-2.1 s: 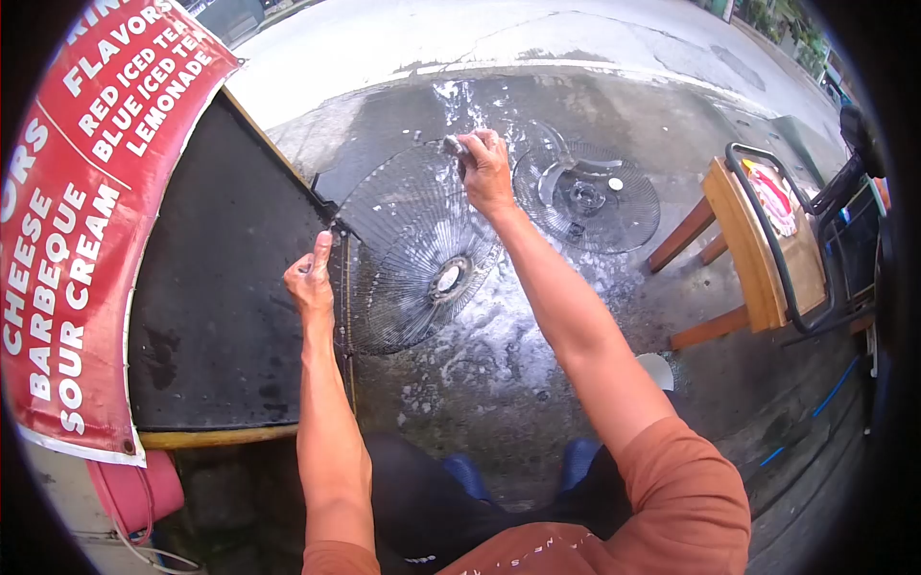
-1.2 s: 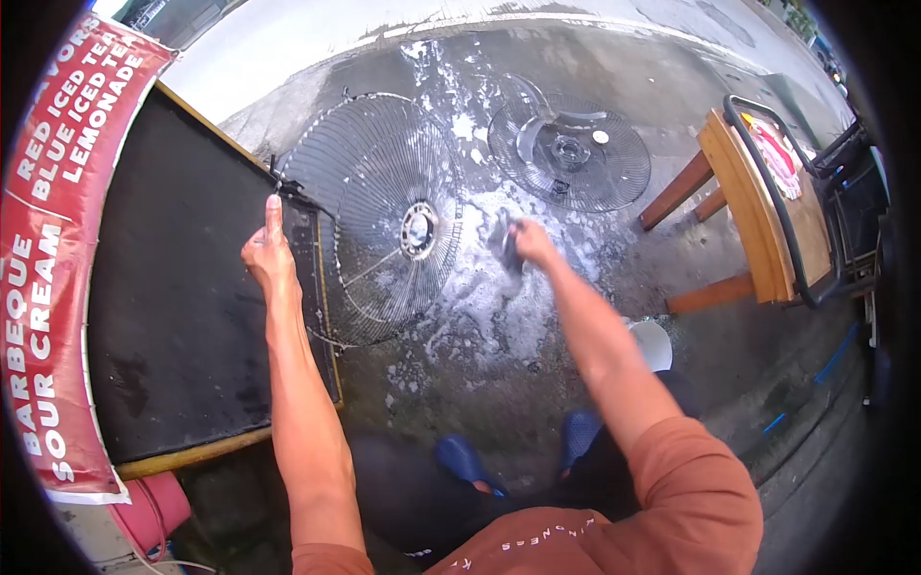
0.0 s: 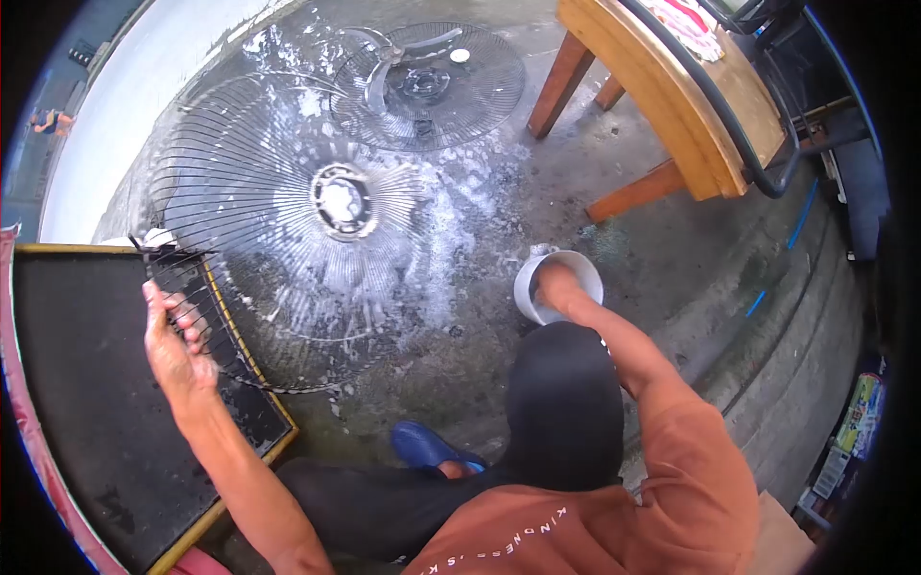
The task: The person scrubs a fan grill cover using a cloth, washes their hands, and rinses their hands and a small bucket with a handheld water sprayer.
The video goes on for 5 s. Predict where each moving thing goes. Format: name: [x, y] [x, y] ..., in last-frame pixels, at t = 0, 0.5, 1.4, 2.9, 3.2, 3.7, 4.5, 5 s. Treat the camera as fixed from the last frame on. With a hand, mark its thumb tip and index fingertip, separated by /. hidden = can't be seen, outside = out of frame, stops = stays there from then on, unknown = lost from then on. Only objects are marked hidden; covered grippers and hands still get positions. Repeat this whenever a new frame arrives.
round wire fan grill cover: [309, 216] [328, 256] [331, 281] [343, 283] [341, 285] [335, 274] [336, 107] [421, 89]
small dark gray cloth: [545, 262] [554, 288] [233, 296] [228, 306] [410, 210] [259, 337] [417, 246] [445, 259]
left hand: [147, 284]/[168, 304] [188, 295]/[205, 318] [208, 311]/[220, 332] [216, 318]/[224, 330] [215, 318]/[224, 335] [203, 303]/[215, 322] [348, 175]/[307, 168] [429, 155]/[425, 152]
right hand: [544, 290]/[544, 280] [553, 288]/[548, 273] [269, 305]/[249, 294] [239, 312]/[220, 293] [409, 219]/[408, 192] [279, 365]/[251, 324] [439, 239]/[426, 253] [449, 247]/[444, 254]

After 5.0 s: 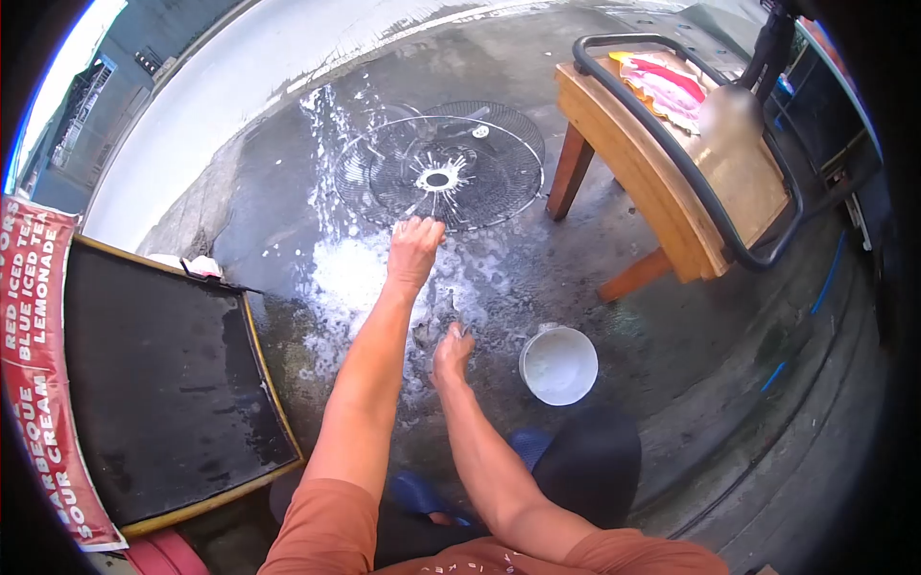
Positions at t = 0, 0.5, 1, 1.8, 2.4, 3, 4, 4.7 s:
small dark gray cloth: [452, 331] [450, 341] [405, 321] [360, 334] [370, 289] [343, 281] [395, 328] [433, 332]
small white plastic bucket: [558, 365] [558, 365] [558, 365] [558, 365] [558, 365] [558, 365] [558, 363] [451, 333]
left hand: [442, 238]/[438, 235] [423, 266]/[435, 253] [401, 301]/[396, 289] [370, 298]/[356, 300] [340, 243]/[347, 244] [329, 249]/[357, 250] [380, 310]/[383, 310] [436, 331]/[427, 312]
right hand: [455, 321]/[452, 326] [451, 329]/[452, 332] [410, 312]/[403, 310] [349, 307]/[359, 287] [354, 266]/[381, 237] [333, 286]/[342, 268] [580, 372]/[599, 356] [471, 320]/[473, 312]

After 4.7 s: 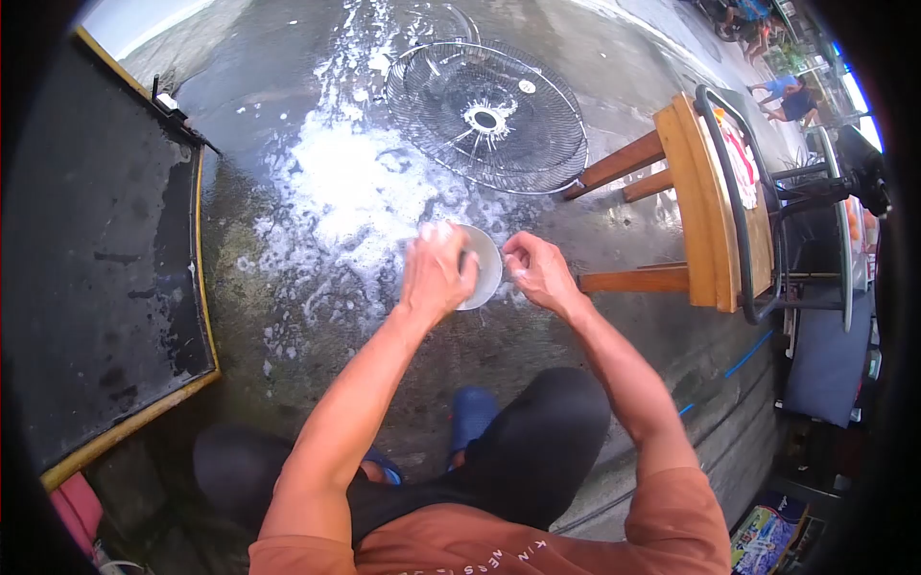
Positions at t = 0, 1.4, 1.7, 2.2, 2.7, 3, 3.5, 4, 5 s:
small dark gray cloth: [463, 260] [368, 173] [358, 177] [349, 205] [384, 207] [325, 168] [328, 163] [332, 157] [335, 179]
left hand: [467, 261]/[463, 237] [341, 141]/[353, 143] [366, 165]/[364, 156] [344, 168]/[348, 164] [402, 195]/[402, 163] [357, 160]/[355, 144] [314, 135]/[305, 140] [394, 134]/[380, 141] [363, 166]/[350, 193]
right hand: [507, 262]/[505, 255] [362, 149]/[375, 136] [370, 141]/[338, 147] [386, 132]/[364, 125] [359, 170]/[348, 161] [359, 136]/[340, 141] [259, 229]/[247, 214] [390, 133]/[355, 121] [379, 167]/[361, 162]

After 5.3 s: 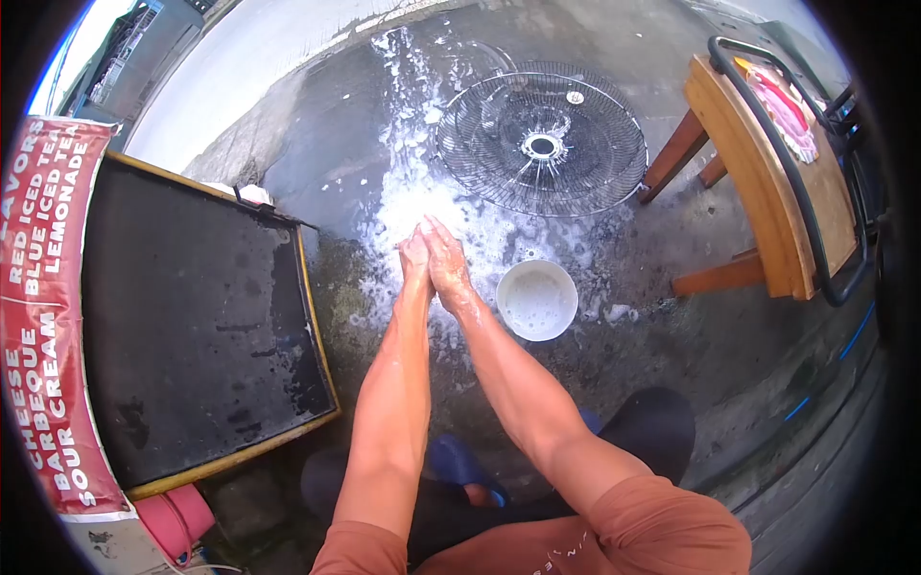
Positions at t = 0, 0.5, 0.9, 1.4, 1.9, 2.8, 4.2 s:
small dark gray cloth: [429, 222] [448, 195] [538, 298] [619, 313] stops
small white plastic bucket: [537, 300] [537, 300] [535, 300] [596, 303] [622, 318] stops
left hand: [419, 219]/[432, 227] [443, 236]/[462, 242] [507, 314]/[503, 310] [553, 299]/[549, 311] [327, 367]/[323, 373] outside unknown
right hand: [426, 228]/[426, 216] [427, 201]/[444, 203] [516, 314]/[518, 300] [627, 347]/[617, 343] [719, 387]/[713, 376] unknown

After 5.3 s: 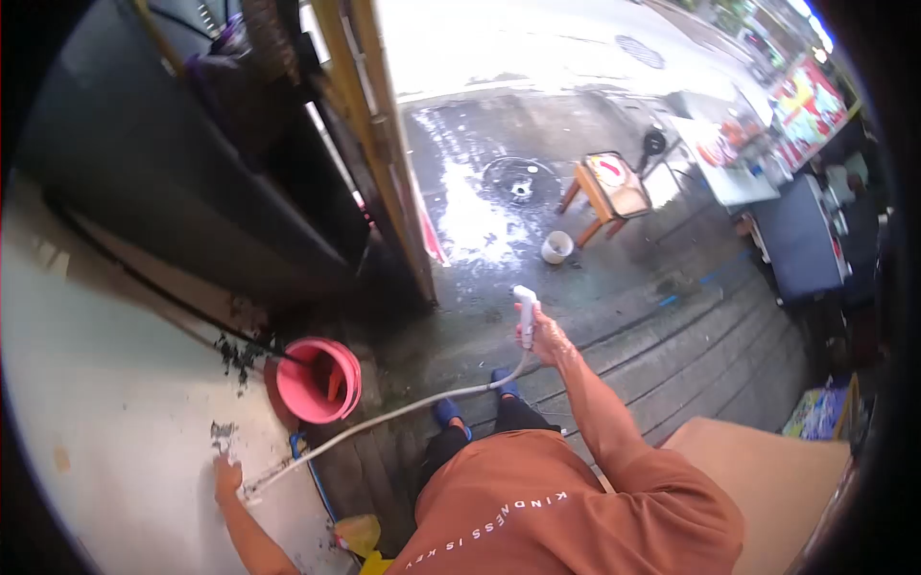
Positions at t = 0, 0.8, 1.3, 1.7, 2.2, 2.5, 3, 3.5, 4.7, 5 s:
white handheld water sprayer with hose: [527, 312] [523, 311] [531, 296] [537, 292] [551, 267] [551, 249] [525, 227] [511, 219] [492, 188] [493, 201]
white tap handle: [235, 477] [232, 491] [232, 496] [241, 491] [258, 481] [258, 481] hidden hidden hidden hidden
left hand: [237, 463]/[226, 451] [241, 488]/[228, 477] [237, 480]/[224, 471] [289, 443]/[262, 446] [451, 338]/[443, 336] [501, 255]/[504, 261] [489, 196]/[494, 202] [488, 195]/[485, 202] [462, 194]/[461, 194] [488, 191]/[493, 204]
right hand: [536, 305]/[516, 308] [522, 312]/[514, 313] [525, 301]/[522, 305] [540, 292]/[533, 299] [555, 268]/[551, 274] [556, 247]/[550, 255] [527, 222]/[523, 230] [513, 218]/[509, 223] [494, 184]/[492, 192] [496, 190]/[495, 197]

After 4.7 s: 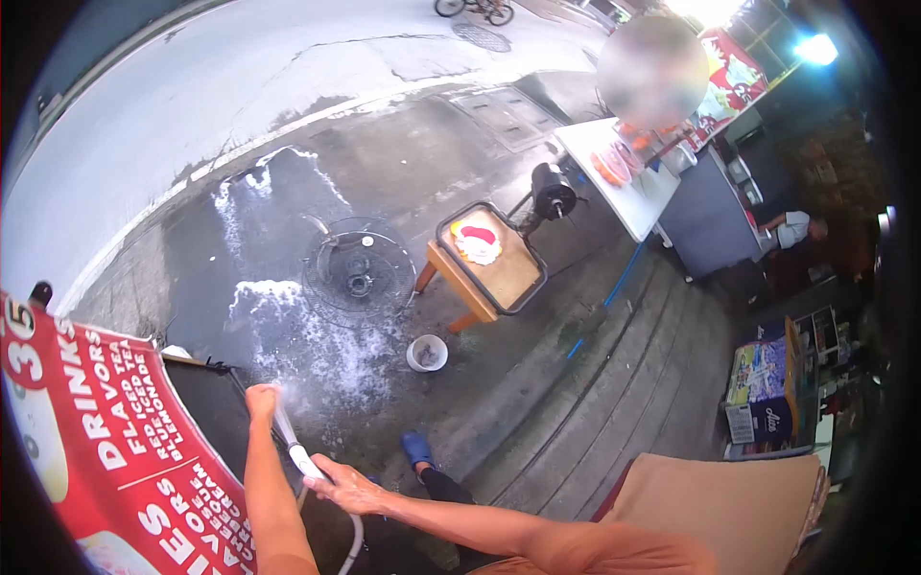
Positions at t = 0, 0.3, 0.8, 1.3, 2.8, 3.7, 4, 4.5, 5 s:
white handheld water sprayer with hose: [307, 464] [319, 427] [305, 439] [333, 467] [333, 426] [333, 437] [333, 437] [338, 438] [329, 434]
left hand: [273, 392]/[272, 387] [304, 413]/[321, 423] [309, 450]/[316, 456] [333, 477]/[339, 480] [325, 442]/[337, 435] [310, 428]/[329, 432] [318, 437]/[340, 437] [339, 436]/[345, 447] [329, 435]/[335, 447]
right hand: [306, 478]/[310, 471] [314, 429]/[319, 429] [306, 370]/[302, 383] [309, 384]/[311, 372] [324, 429]/[327, 434] [326, 437]/[334, 442] [327, 438]/[343, 439] [394, 411]/[396, 400] [413, 371]/[416, 365]

